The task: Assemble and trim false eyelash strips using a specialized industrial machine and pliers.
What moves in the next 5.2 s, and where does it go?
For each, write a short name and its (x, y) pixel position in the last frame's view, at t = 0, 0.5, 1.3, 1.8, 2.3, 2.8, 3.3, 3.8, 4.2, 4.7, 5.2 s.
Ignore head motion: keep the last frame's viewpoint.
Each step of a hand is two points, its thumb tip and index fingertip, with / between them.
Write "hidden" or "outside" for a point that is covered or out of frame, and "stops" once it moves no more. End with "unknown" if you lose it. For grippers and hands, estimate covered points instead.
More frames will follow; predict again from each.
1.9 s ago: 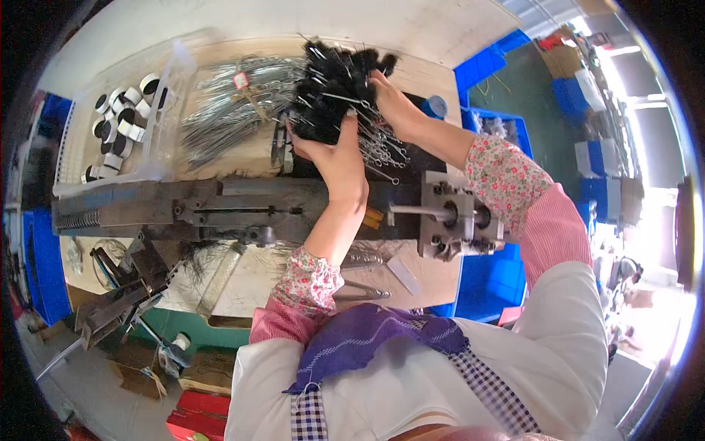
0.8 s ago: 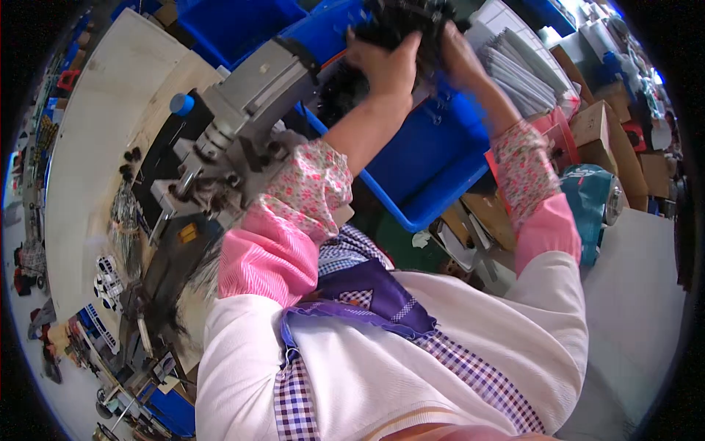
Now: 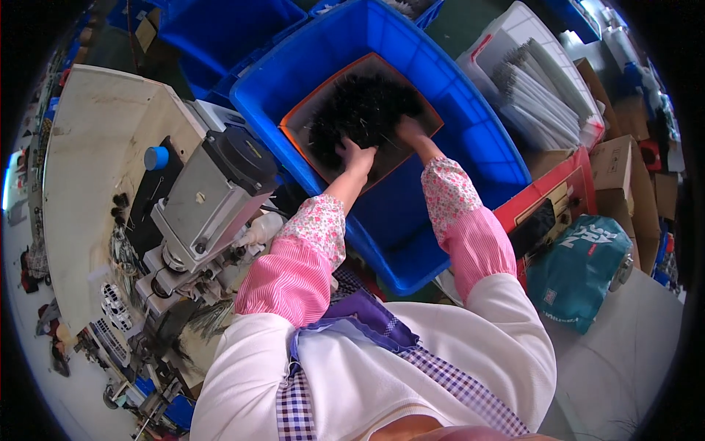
large bundle of black wire brushes: (369, 108) (353, 113) (369, 122) stops
small bunch of black wire brushes: (119, 208) (119, 208) (119, 208) (119, 208) (118, 216) (112, 232) (105, 262) (387, 103) (335, 150) (333, 147) hidden
left hand: (378, 145)/(341, 134) (372, 146)/(332, 136) (232, 337)/(229, 325) (217, 346)/(205, 343) (227, 347)/(216, 342) (216, 349)/(208, 343) (214, 347)/(206, 341) (205, 345)/(201, 339) (204, 347)/(200, 341) stops
right hand: (393, 124)/(396, 120) (360, 125)/(365, 89) (245, 45)/(237, 22) (172, 174)/(167, 168) (144, 201)/(126, 177) (146, 191)/(144, 183) (138, 211)/(127, 204) (385, 97)/(401, 78) (345, 156)/(350, 136) (336, 152)/(349, 135) (328, 169)/(339, 163)

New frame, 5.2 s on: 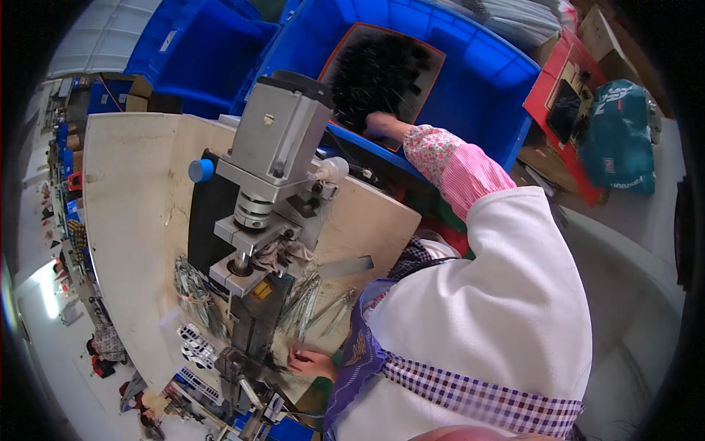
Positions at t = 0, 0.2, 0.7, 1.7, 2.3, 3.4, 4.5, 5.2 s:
flat metal comb: (345, 267) (345, 267) (345, 267) (345, 267) (345, 267) (347, 243) (334, 270) (255, 329)
left hand: (296, 352)/(291, 349) (295, 353)/(291, 351) (297, 356)/(292, 353) (299, 353)/(293, 350) (306, 342)/(298, 341) (335, 305)/(322, 301) (338, 321)/(333, 318) (274, 324)/(270, 314)
right hand: (365, 137)/(372, 130) (356, 133)/(357, 121) (339, 119)/(337, 100) (353, 120)/(345, 112) (394, 89)/(392, 81) (365, 235)/(356, 223) (352, 268)/(340, 252) (264, 317)/(252, 316)

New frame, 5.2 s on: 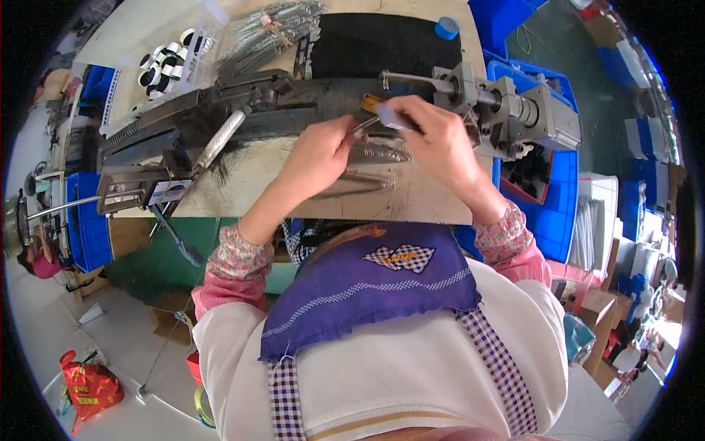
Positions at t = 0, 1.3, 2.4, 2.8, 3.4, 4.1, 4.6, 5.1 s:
flat metal comb: (394, 117) hidden hidden hidden hidden hidden (367, 26) (341, 57)
yellow bristle clip: (371, 105) (371, 105) (371, 105) (371, 105) (371, 105) (387, 157) (368, 43) (343, 77)
silver clamp lever: (220, 140) (257, 134) (292, 136) stops
looped wire brush stem: (365, 125) (303, 67) (342, 83) (341, 82) (340, 80) stops
blue-handled feeder lever: (189, 254) (189, 254) (188, 238) (193, 246) stops
left hand: (353, 135)/(360, 126) (268, 118)/(290, 127) (197, 226)/(172, 232) (193, 168)/(205, 166) (281, 119)/(292, 134) (347, 79)/(357, 92) (342, 76)/(352, 87) (328, 80)/(341, 89)
right hand: (397, 124)/(392, 109) (312, 85)/(313, 77) (383, 100)/(389, 91) (397, 109)/(389, 85) (382, 108)/(378, 97) (406, 145)/(404, 138) (376, 33)/(371, 21) (344, 73)/(349, 76)

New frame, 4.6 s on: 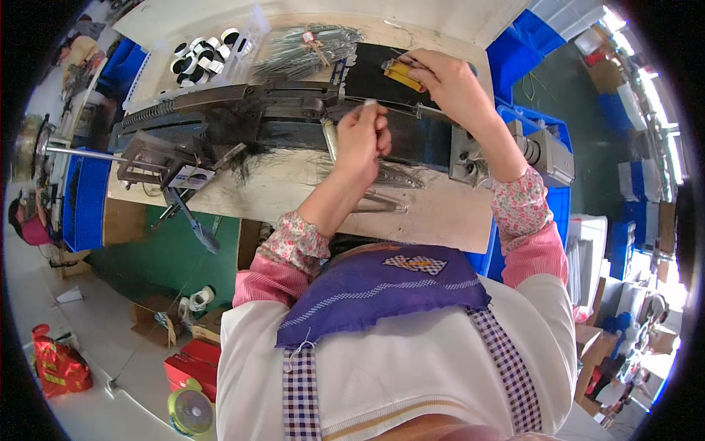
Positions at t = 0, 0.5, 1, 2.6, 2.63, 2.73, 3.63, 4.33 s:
flat metal comb: (405, 62) (377, 85) (369, 79) (350, 110) (353, 103) (364, 82) hidden (395, 221)
yellow bristle clip: (404, 76) (377, 104) (377, 99) (355, 93) (349, 92) (357, 100) (352, 98) (397, 139)
left hand: (375, 102)/(383, 113) (364, 103)/(374, 113) (336, 95)/(383, 95) (316, 101)/(366, 97) (316, 103)/(365, 98) (314, 103)/(365, 96) (308, 101)/(339, 122) (392, 161)/(402, 152)
right hand: (412, 69)/(408, 58) (377, 100)/(380, 104) (380, 92)/(373, 82) (377, 102)/(370, 97) (374, 104)/(367, 99) (381, 85)/(376, 79) (384, 120)/(374, 95) (409, 219)/(403, 215)

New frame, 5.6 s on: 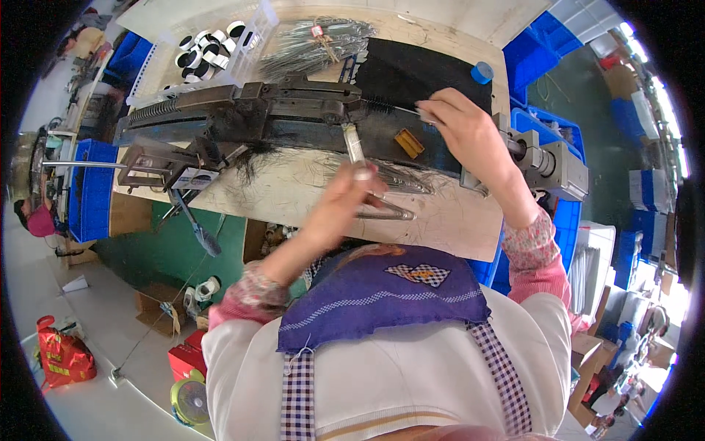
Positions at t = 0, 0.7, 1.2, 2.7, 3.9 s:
flat metal comb: (427, 115) (418, 105) (412, 98) (436, 185) (395, 81)
yellow bristle clip: (409, 142) (409, 142) (409, 142) (432, 201) (389, 103)
silver clamp lever: (355, 149) (273, 136) stops
looped wire brush stem: (391, 108) (382, 66) hidden (401, 90) (401, 90)
looped wire brush stem: hidden (387, 167) (394, 97) (401, 112) (401, 112)
left hand: (356, 166)/(365, 175) (378, 180)/(375, 182) (378, 101)/(375, 101) (258, 150)/(272, 154) (372, 100)/(384, 115)
right hand: (436, 119)/(428, 104) (398, 85)/(405, 76) (404, 111)/(400, 96) (430, 182)/(445, 179) (387, 97)/(383, 93)

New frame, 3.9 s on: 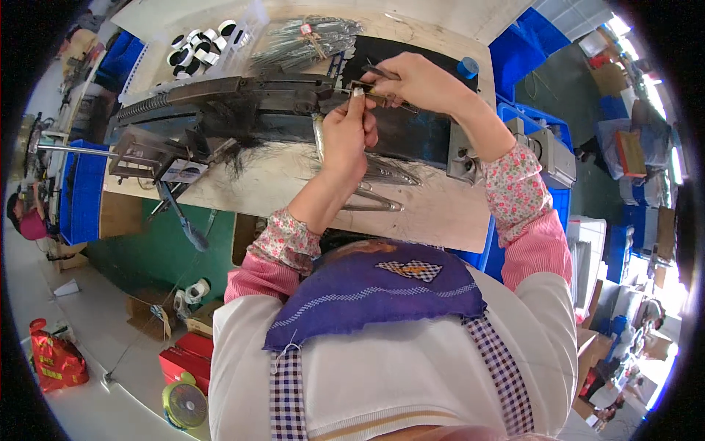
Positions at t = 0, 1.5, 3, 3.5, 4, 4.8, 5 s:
flat metal comb: (382, 73) (361, 86) hidden hidden (390, 195) hidden hidden
yellow bristle clip: (377, 95) (359, 95) hidden (398, 127) stops
silver clamp lever: (318, 138) (318, 138) (318, 138) (318, 138) (318, 138) (325, 143) (337, 135)
looped wire brush stem: (397, 105) (397, 105) (397, 105) (397, 105) (397, 105) (383, 97) hidden
left hand: (359, 91)/(371, 106) (309, 84)/(363, 85) (316, 86)/(352, 88) (349, 145)/(373, 134) (208, 201)/(185, 183) (322, 158)/(327, 163) (347, 142)/(351, 149)
right hand: (375, 88)/(370, 85) (382, 91)/(374, 84) (381, 107)/(380, 94) (378, 212)/(380, 205) (387, 210)/(392, 195) (396, 119)/(398, 114) (386, 112)/(387, 106)

